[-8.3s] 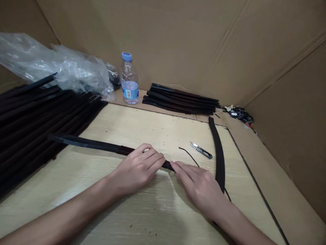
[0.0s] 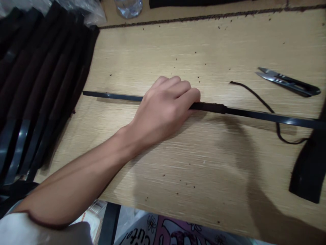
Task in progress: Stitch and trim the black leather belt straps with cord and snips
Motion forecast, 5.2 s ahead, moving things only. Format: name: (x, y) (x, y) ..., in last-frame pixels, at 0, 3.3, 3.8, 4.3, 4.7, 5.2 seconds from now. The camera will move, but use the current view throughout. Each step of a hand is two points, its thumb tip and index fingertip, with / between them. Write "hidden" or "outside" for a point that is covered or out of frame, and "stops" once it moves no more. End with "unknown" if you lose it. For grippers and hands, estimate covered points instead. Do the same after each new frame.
black strap with cord-wrapped middle: (186, 105) (189, 106) (190, 106) (186, 105) (202, 106) (244, 78)
left hand: (209, 107)/(196, 107) (197, 105)/(194, 109) (199, 104)/(194, 110) (194, 106)/(196, 106) (213, 110)/(220, 112) (176, 66)/(193, 58)

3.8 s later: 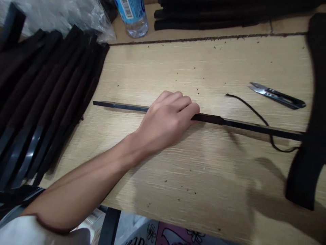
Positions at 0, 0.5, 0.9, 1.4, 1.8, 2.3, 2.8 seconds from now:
black strap with cord-wrapped middle: (191, 116) (187, 115) (201, 117) (236, 96) (218, 88) outside outside
left hand: (198, 114)/(194, 119) (194, 116)/(196, 116) (210, 123)/(216, 123) (179, 86)/(193, 79) (175, 87)/(195, 79) (176, 112)/(196, 104) (181, 109)/(190, 105)

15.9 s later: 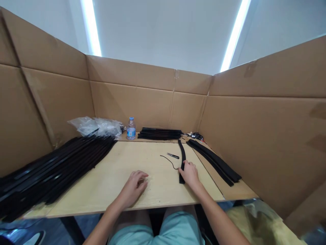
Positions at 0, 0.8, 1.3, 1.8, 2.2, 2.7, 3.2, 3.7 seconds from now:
curved plain black strap: (183, 158) (183, 158) (183, 158) (183, 158) (183, 158) (183, 158) (183, 159) (191, 164)
thin black cord: (175, 168) (174, 168) (188, 173) (191, 174) (190, 174) (178, 169) (176, 171) (172, 188)
left hand: (147, 181)/(149, 179) (175, 170)/(176, 172) (178, 170)/(176, 169) (177, 170)/(175, 170) (182, 173)/(179, 171) (180, 178)/(182, 177) (175, 173)/(179, 174) (165, 174)/(167, 175)
right hand: (180, 168)/(184, 164) (178, 177)/(180, 165) (203, 185)/(200, 178) (218, 192)/(214, 187) (217, 189)/(212, 188) (182, 191)/(182, 174) (182, 165)/(184, 163) (183, 154)/(184, 157)

